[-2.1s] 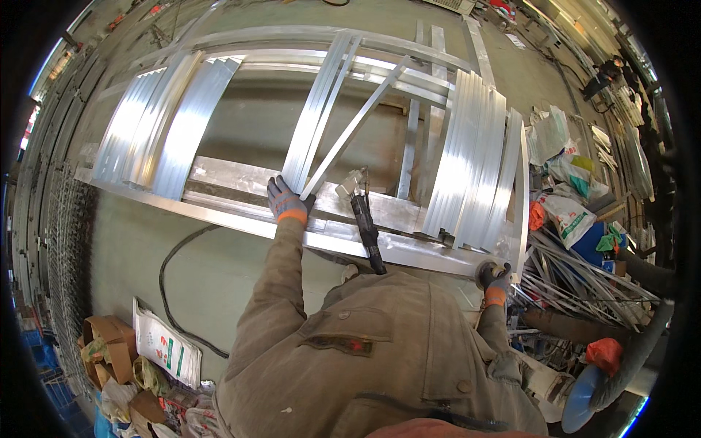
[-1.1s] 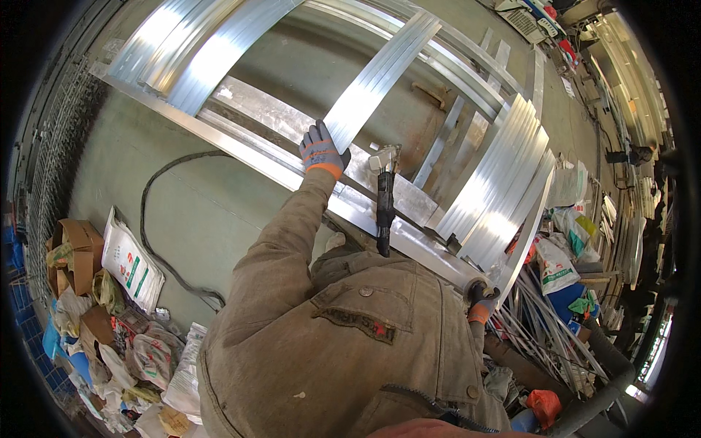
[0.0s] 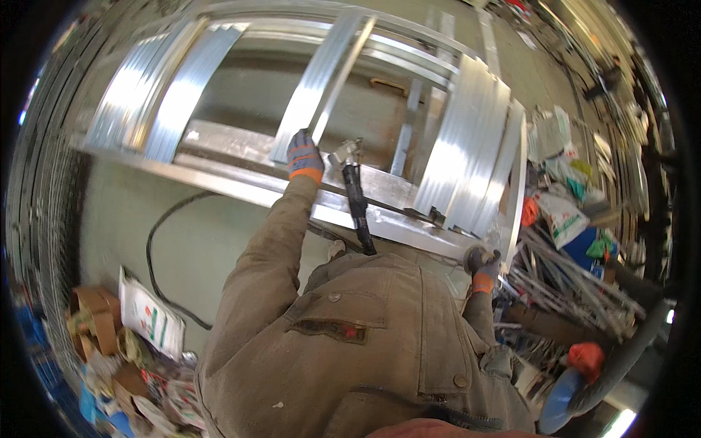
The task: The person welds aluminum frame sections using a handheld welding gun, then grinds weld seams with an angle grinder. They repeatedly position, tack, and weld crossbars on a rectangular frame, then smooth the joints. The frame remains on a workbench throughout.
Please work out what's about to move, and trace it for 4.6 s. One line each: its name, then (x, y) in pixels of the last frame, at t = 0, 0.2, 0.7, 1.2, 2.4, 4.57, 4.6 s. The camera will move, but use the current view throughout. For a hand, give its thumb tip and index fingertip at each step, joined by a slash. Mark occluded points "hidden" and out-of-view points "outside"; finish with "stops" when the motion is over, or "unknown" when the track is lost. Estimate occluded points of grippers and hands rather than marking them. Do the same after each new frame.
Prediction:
aluminum bar: (344, 74) (376, 69) (500, 203) (485, 237) stops
angle grinder: (476, 260) (475, 260) (484, 266) (520, 285) (537, 221) stops
left hand: (313, 148)/(309, 137) (328, 151)/(323, 135) (410, 245)/(422, 231) (417, 265)/(424, 250) (476, 246)/(473, 240) stops
right hand: (478, 251)/(496, 250) (475, 250)/(494, 250) (481, 265)/(498, 260) (517, 284)/(532, 279) (539, 221)/(544, 212) (541, 225)/(548, 217) (537, 227)/(544, 218)

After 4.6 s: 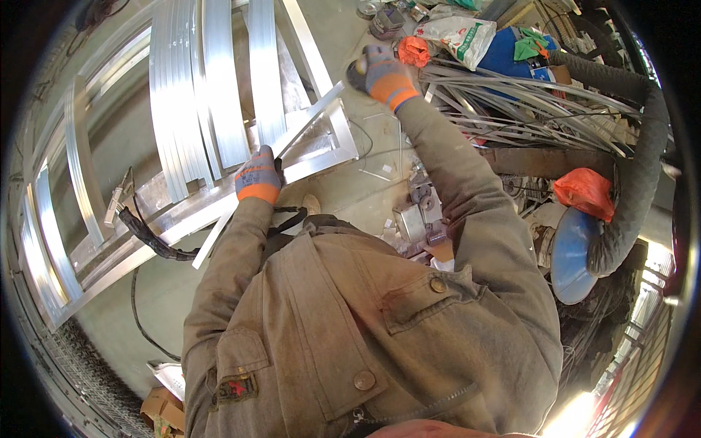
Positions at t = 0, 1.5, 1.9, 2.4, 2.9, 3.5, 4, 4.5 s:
aluminum bar: (278, 151) (276, 149) (277, 149) (277, 149) (289, 148) (300, 150) stops
angle grinder: (361, 71) (366, 68) (360, 67) (369, 60) (406, 59) (381, 93) (388, 87) (373, 102)
left hand: (278, 165)/(267, 160) (277, 160)/(266, 158) (276, 161)/(266, 159) (276, 160)/(266, 158) (281, 174)/(276, 153) (288, 190)/(288, 156) stops
right hand: (362, 71)/(367, 53) (364, 66)/(373, 52) (358, 62)/(367, 48) (368, 56)/(375, 42) (413, 54)/(422, 39) (378, 95)/(386, 78) (390, 85)/(392, 71) (377, 101)/(382, 84)

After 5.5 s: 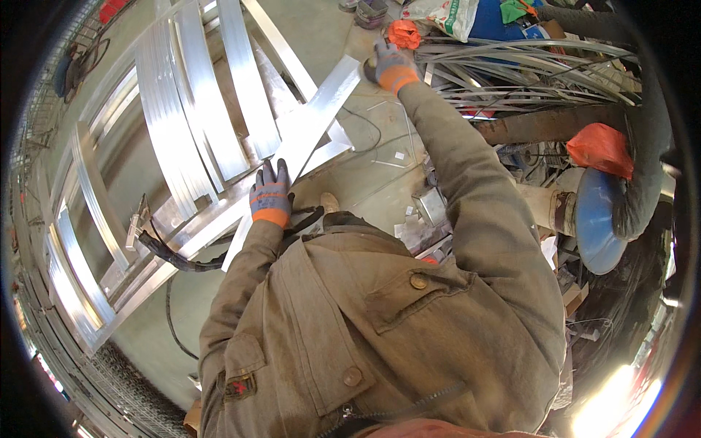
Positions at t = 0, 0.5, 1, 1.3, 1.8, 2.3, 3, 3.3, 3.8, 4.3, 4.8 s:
aluminum bar: (296, 147) (282, 139) (280, 139) (280, 137) (270, 156) (225, 125) (157, 167) (128, 270) (247, 384) (333, 373) (351, 365)
angle grinder: (376, 67) (369, 59) (348, 66) (349, 76) (324, 138) (296, 118) (308, 137) stops
left hand: (288, 195)/(281, 161) (271, 173)/(262, 154) (270, 172)/(262, 156) (270, 171)/(260, 159) (245, 223)/(227, 212) (218, 228)/(207, 224) (209, 266)/(197, 263) (214, 310)/(208, 311) (288, 365)/(291, 365) (336, 360)/(345, 356) (339, 361)/(335, 349)
right hand: (371, 62)/(376, 49) (358, 60)/(375, 42) (342, 68)/(351, 51) (339, 79)/(352, 58) (314, 147)/(321, 119) (302, 121)/(297, 103) (275, 179)/(271, 155) (278, 252)/(264, 241) (301, 264)/(295, 251) (222, 235)/(219, 216) (215, 285)/(209, 271)

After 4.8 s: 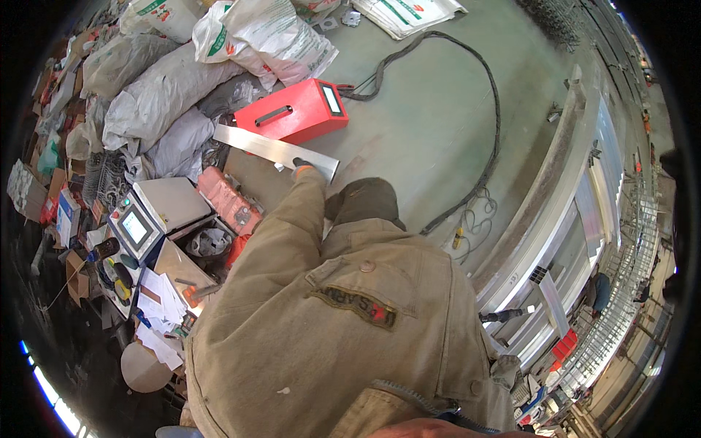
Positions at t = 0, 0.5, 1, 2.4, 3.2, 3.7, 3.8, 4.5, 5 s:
aluminum bar: (276, 151) (295, 137) (315, 118) hidden hidden hidden hidden hidden hidden
aluminum bar: (557, 301) (557, 301) (557, 301) (557, 301) (556, 300) (554, 290) (555, 287) (581, 250) (586, 237)
aluminum bar: (554, 305) (554, 305) (554, 305) (554, 305) (554, 305) (569, 298) (579, 267) stops
left hand: (296, 158)/(305, 165) (320, 130)/(328, 134) (330, 101)/(333, 109) (522, 168)/(515, 167) (529, 281)/(529, 269) (528, 265)/(523, 262) (535, 264)/(528, 259) (565, 220)/(559, 215) (568, 209)/(562, 205)
right hand: (468, 294)/(471, 297) (445, 233)/(447, 238) (437, 181)/(442, 189) (531, 264)/(529, 272) (525, 275)/(521, 277) (523, 276)/(518, 278) (523, 276)/(518, 278) (519, 277)/(515, 278) (526, 274)/(524, 277)

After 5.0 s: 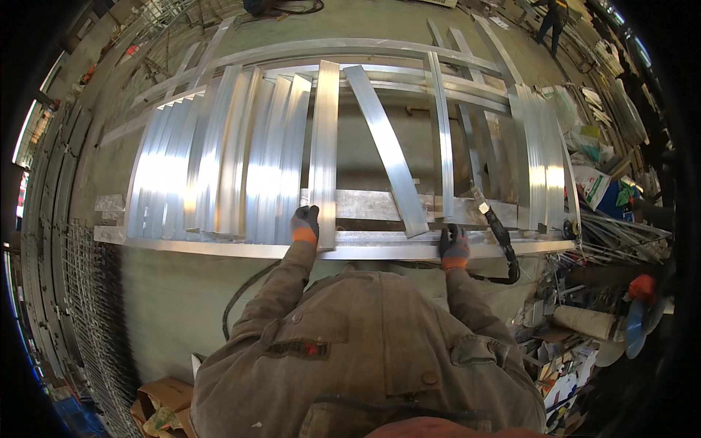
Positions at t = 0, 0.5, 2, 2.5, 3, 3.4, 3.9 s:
aluminum bar: (324, 153) (314, 160) (314, 160) (312, 173) (310, 180) stops
left hand: (315, 207)/(311, 208) (305, 208)/(301, 211) (311, 211)/(300, 212) (309, 212)/(298, 216) (307, 217)/(298, 221) stops
right hand: (445, 229)/(448, 226) (429, 232)/(432, 228) (433, 236)/(436, 227) (431, 233)/(431, 231) stops

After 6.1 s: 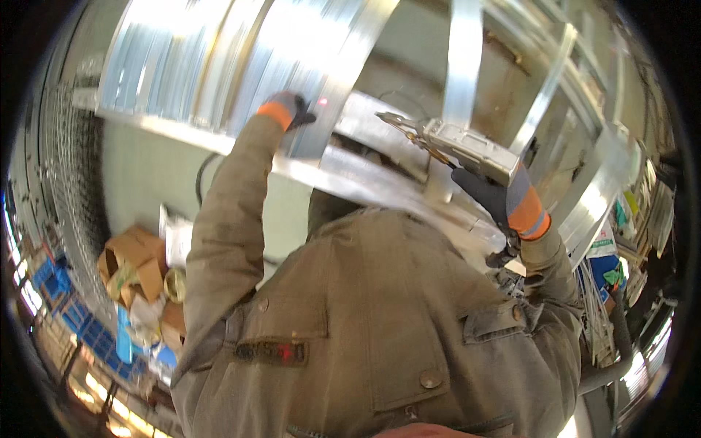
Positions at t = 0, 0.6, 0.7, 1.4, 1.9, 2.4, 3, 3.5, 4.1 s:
handheld welding gun: (471, 151) (369, 149) (369, 150) (363, 156) (361, 158) (362, 158) (367, 156) (372, 157) (378, 159)
aluminum bar: (350, 57) (337, 89) stops
right hand: (465, 176)/(461, 145) (385, 165)/(379, 150) (384, 167)/(378, 153) (379, 171)/(370, 158) (386, 170)/(379, 156) (395, 167)/(387, 154) (402, 162)/(393, 149) (405, 161)/(400, 151) (411, 163)/(410, 156)

